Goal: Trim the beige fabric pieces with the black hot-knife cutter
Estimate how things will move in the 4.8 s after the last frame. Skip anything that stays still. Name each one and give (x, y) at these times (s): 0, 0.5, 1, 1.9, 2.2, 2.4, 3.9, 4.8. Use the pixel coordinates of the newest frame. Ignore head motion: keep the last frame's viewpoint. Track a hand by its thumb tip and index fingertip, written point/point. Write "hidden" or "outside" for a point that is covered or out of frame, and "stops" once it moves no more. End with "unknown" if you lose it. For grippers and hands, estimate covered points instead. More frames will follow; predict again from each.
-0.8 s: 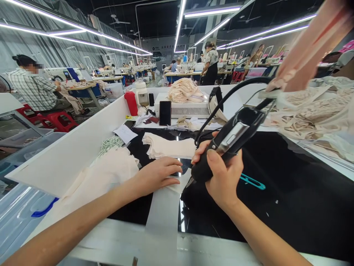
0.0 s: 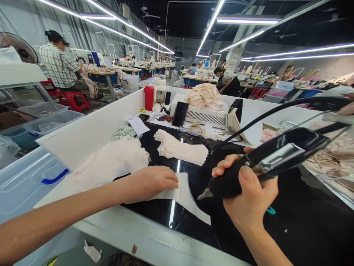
black hot-knife cutter: (268, 160) (274, 185) (271, 193) (242, 144) (240, 144) (240, 143) (260, 152) (248, 155)
beige fabric piece: (166, 192) (168, 195) (171, 197) (169, 201) stops
left hand: (166, 183)/(177, 192) (176, 178)/(188, 184) (177, 182)/(186, 187) (181, 184)/(189, 186) (181, 185)/(189, 186) (180, 185)/(189, 186) (179, 183)/(189, 186) (177, 189)/(187, 195)
right hand: (236, 161)/(246, 153) (246, 184)/(251, 168) (254, 189)/(260, 173) (220, 143)/(231, 141) (218, 144)/(230, 141) (217, 143)/(230, 141) (231, 151)/(244, 147) (221, 154)/(234, 150)

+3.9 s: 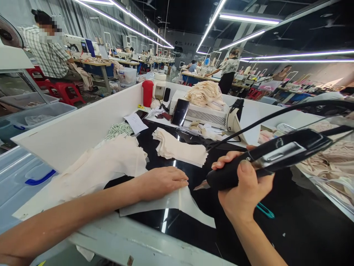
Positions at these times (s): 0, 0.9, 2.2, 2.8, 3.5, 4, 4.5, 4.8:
black hot-knife cutter: (268, 158) (256, 161) (306, 201) (306, 202) (286, 180) (277, 172) (281, 167) (297, 160)
beige fabric piece: (165, 201) (165, 202) (158, 189) (158, 188) (157, 190) (157, 190) (160, 187) (164, 189)
left hand: (177, 184)/(187, 188) (174, 191)/(185, 197) (182, 206)/(187, 209) (186, 214)/(189, 208) (188, 219)/(192, 212) (190, 222)/(195, 213) (188, 202)/(194, 198) (190, 195)/(189, 198)
right hand: (237, 155)/(249, 152) (227, 159)/(238, 154) (262, 193)/(274, 180) (262, 195)/(275, 183) (244, 174)/(258, 167) (239, 166)/(255, 160) (245, 163)/(262, 160) (264, 169)/(290, 161)

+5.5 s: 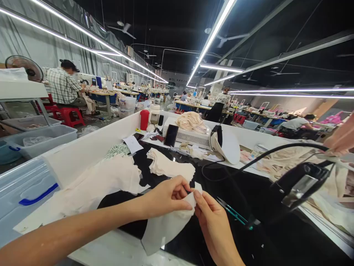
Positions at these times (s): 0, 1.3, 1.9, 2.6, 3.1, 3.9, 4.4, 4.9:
beige fabric piece: (169, 222) (175, 167) (175, 170) (173, 168) stops
beige fabric piece: hidden hidden hidden (117, 187) (133, 184) (156, 225) (161, 240) (156, 212)
left hand: (194, 211)/(189, 195) (169, 147)/(167, 152) (162, 153)/(159, 155) (131, 169)/(129, 173) (144, 170)/(140, 172) (177, 199)/(160, 209) (177, 227)/(162, 230) (149, 219)/(138, 222)
right hand: (194, 191)/(187, 195) (189, 165)/(189, 167) (189, 168)/(191, 162) (173, 191)/(172, 191) unknown

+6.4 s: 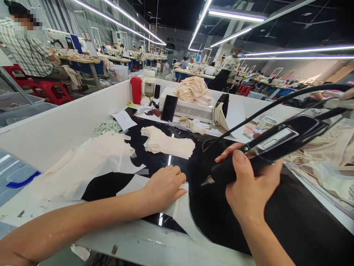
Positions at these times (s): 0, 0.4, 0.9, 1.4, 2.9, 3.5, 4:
black hot-knife cutter: (263, 149) (248, 147) (246, 145) (245, 146) (247, 147) (244, 147) (244, 148)
left hand: (182, 191)/(179, 186) (183, 192)/(181, 189) (181, 192)/(182, 187) (180, 193)/(182, 185) (179, 192)/(184, 182) (183, 202)/(179, 206) (182, 201)/(180, 208)
right hand: (232, 147)/(248, 147) (222, 148)/(233, 141) (223, 147)/(229, 145) (225, 148)/(229, 140) (227, 149)/(230, 144) (224, 153)/(228, 144) (223, 152)/(227, 142)

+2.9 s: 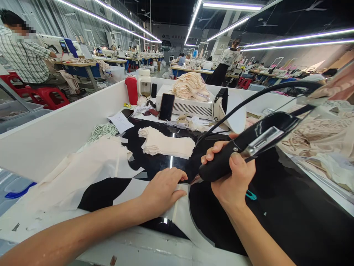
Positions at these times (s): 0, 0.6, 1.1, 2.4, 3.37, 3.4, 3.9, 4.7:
black hot-knife cutter: (249, 146) (246, 146) (246, 147) (248, 148) (243, 148) (243, 148) (251, 150) (282, 171)
beige fabric piece: (155, 198) (152, 199) (150, 199) (150, 200) (150, 200) (150, 200) (151, 200) (146, 187)
left hand: (181, 193)/(185, 183) (186, 204)/(182, 208) (184, 203)/(183, 210) (180, 201)/(183, 207) (180, 199)/(183, 206) (181, 199)/(183, 206) (182, 198)/(182, 197) (188, 221)/(191, 211)
right hand: (227, 148)/(231, 142) (224, 153)/(228, 143) (222, 152)/(227, 140) (224, 153)/(229, 141) (218, 153)/(225, 140) (217, 154)/(224, 140) (225, 153)/(231, 141) (248, 175)/(253, 157)

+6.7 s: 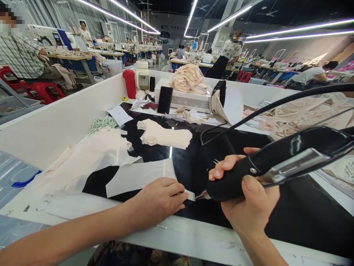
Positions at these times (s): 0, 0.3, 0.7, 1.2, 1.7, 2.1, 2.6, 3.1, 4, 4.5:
black hot-knife cutter: (279, 164) (280, 169) (270, 167) (255, 154) (249, 153) (263, 160) (257, 164) (265, 170) (256, 140) (239, 140)
beige fabric piece: (145, 177) (145, 177) (146, 178) (147, 179) (147, 179) (147, 179) (147, 178) (147, 178) (162, 182) (152, 191)
left hand: (185, 205)/(188, 197) (180, 200)/(181, 195) (180, 200)/(180, 198) (180, 200)/(180, 201) (181, 198)/(179, 201) (180, 199)/(179, 202) (179, 199)/(179, 201) (180, 199)/(178, 202) (166, 192)/(166, 195) (176, 191)/(188, 175)
right hand: (241, 171)/(245, 153) (247, 176)/(248, 155) (249, 170)/(254, 153) (228, 160)/(237, 144) (218, 157)/(229, 145) (229, 163)/(241, 149) (226, 170)/(233, 152) (238, 173)/(245, 155) (231, 141)/(237, 137) (218, 140)/(219, 139)

